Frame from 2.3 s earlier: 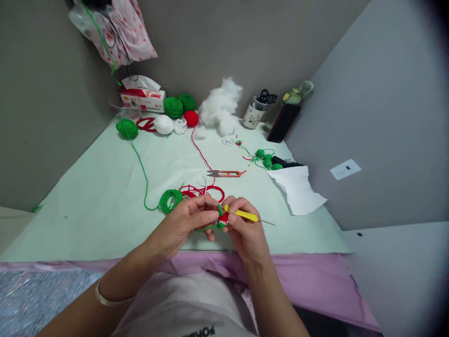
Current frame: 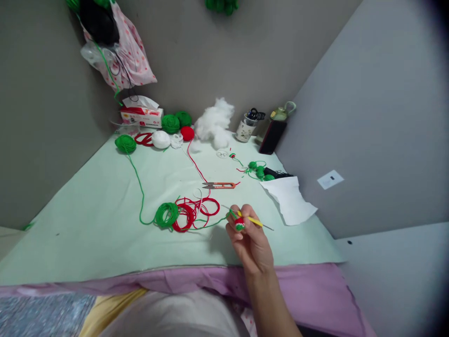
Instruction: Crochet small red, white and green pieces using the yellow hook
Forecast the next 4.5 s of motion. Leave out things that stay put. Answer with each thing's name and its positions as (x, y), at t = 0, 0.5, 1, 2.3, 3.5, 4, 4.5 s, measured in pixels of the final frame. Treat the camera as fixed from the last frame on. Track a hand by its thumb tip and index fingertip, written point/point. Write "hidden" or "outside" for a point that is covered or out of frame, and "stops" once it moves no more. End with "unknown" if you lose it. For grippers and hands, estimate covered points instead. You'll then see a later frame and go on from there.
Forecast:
yellow-handled crochet hook: (251, 220) (252, 220) (253, 219) (237, 229) (240, 225) stops
small red, white and green crochet piece: (239, 223) (238, 223) (229, 218) (216, 218) stops
right hand: (242, 218)/(244, 219) (242, 217)/(243, 218) (235, 210)/(232, 209) (216, 218)/(216, 218) (217, 219)/(219, 218) (217, 220)/(218, 219) (217, 223)/(223, 221)

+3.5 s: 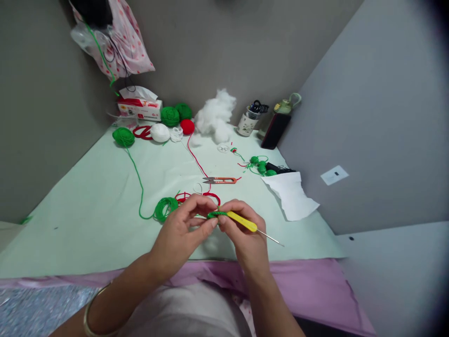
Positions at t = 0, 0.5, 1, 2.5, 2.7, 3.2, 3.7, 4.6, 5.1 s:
yellow-handled crochet hook: (241, 221) (241, 221) (242, 222) (253, 233) (255, 235) (253, 219) (256, 234) (253, 288) (254, 286)
left hand: (216, 219)/(214, 211) (211, 212)/(214, 213) (214, 211)/(203, 206) (221, 220)/(219, 195) (221, 220)/(218, 192) (219, 218)/(216, 193) (220, 222)/(216, 192) (207, 214)/(210, 192) (199, 216)/(216, 202)
right hand: (217, 215)/(220, 213) (218, 216)/(219, 214) (218, 218)/(224, 217) (229, 223)/(222, 212) (231, 224)/(223, 215) (235, 215)/(225, 213) (227, 223)/(222, 218) (226, 254)/(216, 240) (228, 252)/(214, 242)

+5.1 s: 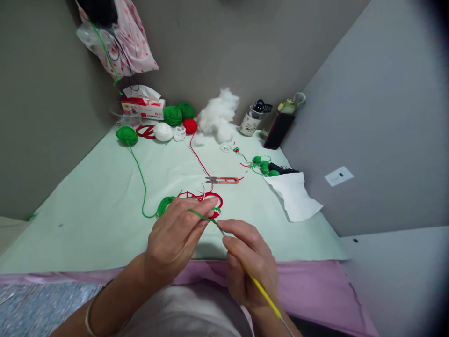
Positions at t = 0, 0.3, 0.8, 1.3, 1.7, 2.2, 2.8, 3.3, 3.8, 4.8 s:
yellow-handled crochet hook: (260, 287) (256, 281) (252, 264) (250, 254) (252, 275) (253, 279) (259, 276) (264, 262) (269, 263) (250, 222)
small red, white and green crochet piece: (215, 213) (214, 212) (213, 216) (214, 212) (213, 212) (213, 216) (207, 220) (206, 216) (212, 221) (207, 219)
left hand: (203, 216)/(221, 202) (206, 214)/(221, 202) (205, 215)/(221, 206) (208, 214)/(219, 202) (206, 213)/(215, 200) (214, 217)/(214, 194) (210, 223)/(218, 198) (202, 217)/(216, 203) (218, 220)/(218, 200) (209, 220)/(216, 199)
right hand: (232, 252)/(219, 242) (228, 242)/(216, 237) (227, 236)/(214, 230) (226, 233)/(213, 225) (225, 240)/(212, 232) (223, 240)/(211, 232) (231, 244)/(217, 235) (233, 242)/(224, 236) (235, 243)/(227, 235) (238, 216)/(232, 215)

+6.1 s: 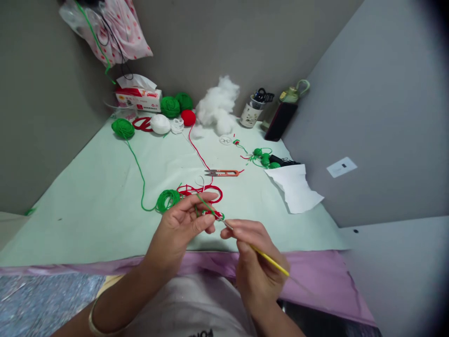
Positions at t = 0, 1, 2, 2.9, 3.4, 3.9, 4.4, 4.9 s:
yellow-handled crochet hook: (269, 259) (266, 231) (268, 222) (271, 229) (270, 238) (270, 233) (274, 235) (272, 251)
left hand: (216, 214)/(216, 197) (219, 215)/(220, 197) (223, 214)/(220, 195) (219, 215)/(217, 197) (220, 216)/(217, 201) (217, 215)/(216, 201) (218, 215)/(212, 209) (217, 215)/(210, 210)
right hand: (238, 239)/(234, 233) (241, 225)/(237, 221) (242, 214)/(237, 212) (244, 219)/(237, 217) (239, 224)/(231, 222) (242, 223)/(233, 222) (246, 223)/(236, 222) (242, 231)/(233, 223)

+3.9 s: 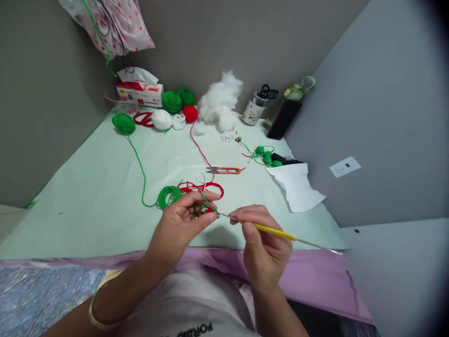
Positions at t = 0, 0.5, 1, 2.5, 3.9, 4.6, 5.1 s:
yellow-handled crochet hook: (273, 231) (277, 233) (275, 250) (270, 257) (275, 241) stops
left hand: (219, 212)/(218, 198) (220, 213)/(214, 206) (218, 212)/(212, 207) (222, 212)/(215, 206) stops
right hand: (244, 220)/(236, 220) (248, 221)/(239, 220) (244, 229)/(236, 221) (237, 230)/(229, 223) (247, 225)/(238, 220) stops

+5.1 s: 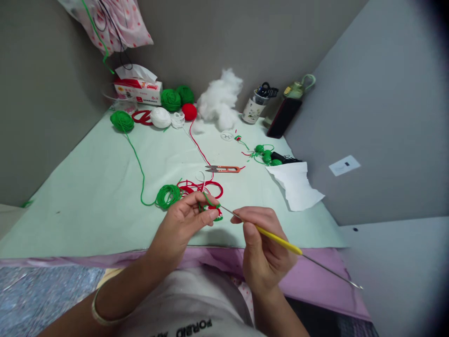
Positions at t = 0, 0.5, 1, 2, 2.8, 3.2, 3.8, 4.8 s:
yellow-handled crochet hook: (279, 241) (276, 242) (272, 243) (285, 235) (273, 242) (275, 238) (284, 231) (241, 207)
small red, white and green crochet piece: (215, 213) (216, 213) (217, 214) (216, 214) (216, 215) (221, 221) (218, 215) (215, 213)
left hand: (220, 208)/(217, 205) (221, 209)/(218, 206) (222, 211)/(220, 204) (222, 211)/(218, 206) (223, 214)/(216, 210) (229, 219)/(225, 209) (224, 212)/(218, 209) (223, 215)/(219, 191)
right hand: (246, 222)/(236, 217) (244, 224)/(234, 218) (239, 224)/(231, 217) (254, 219)/(247, 216) (240, 224)/(232, 218) (245, 218)/(237, 213) (254, 217)/(246, 215) (216, 216)/(217, 209)

